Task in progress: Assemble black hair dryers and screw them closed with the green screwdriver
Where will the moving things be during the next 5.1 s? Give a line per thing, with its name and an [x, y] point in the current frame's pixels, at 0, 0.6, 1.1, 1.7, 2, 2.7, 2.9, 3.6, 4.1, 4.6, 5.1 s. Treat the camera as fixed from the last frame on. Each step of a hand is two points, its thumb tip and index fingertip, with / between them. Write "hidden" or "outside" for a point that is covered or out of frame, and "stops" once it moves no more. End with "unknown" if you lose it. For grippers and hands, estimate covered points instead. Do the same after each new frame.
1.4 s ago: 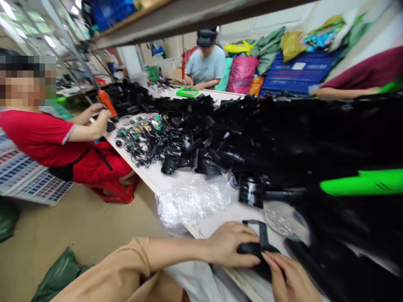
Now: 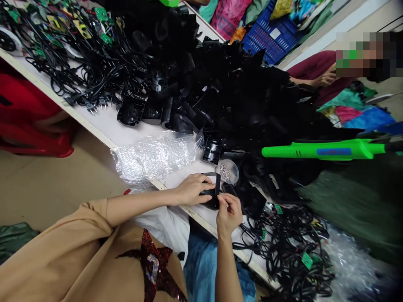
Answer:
left hand: [211, 198]/[217, 188] [211, 198]/[217, 188] [210, 197]/[217, 188] [211, 198]/[218, 188] [213, 198]/[218, 187] [213, 198]/[214, 185] [213, 199]/[213, 188] [214, 199]/[214, 192] [213, 200]/[214, 191] [209, 201]/[220, 190] [213, 200]/[226, 191]
right hand: [222, 197]/[219, 197] [220, 196]/[219, 197] [217, 201]/[216, 196] [218, 200]/[217, 196] [219, 199]/[219, 195] [218, 198]/[218, 196] [220, 199]/[220, 196] [220, 198]/[220, 196] [218, 200]/[219, 197] [215, 205]/[214, 201] [299, 154]/[326, 142]

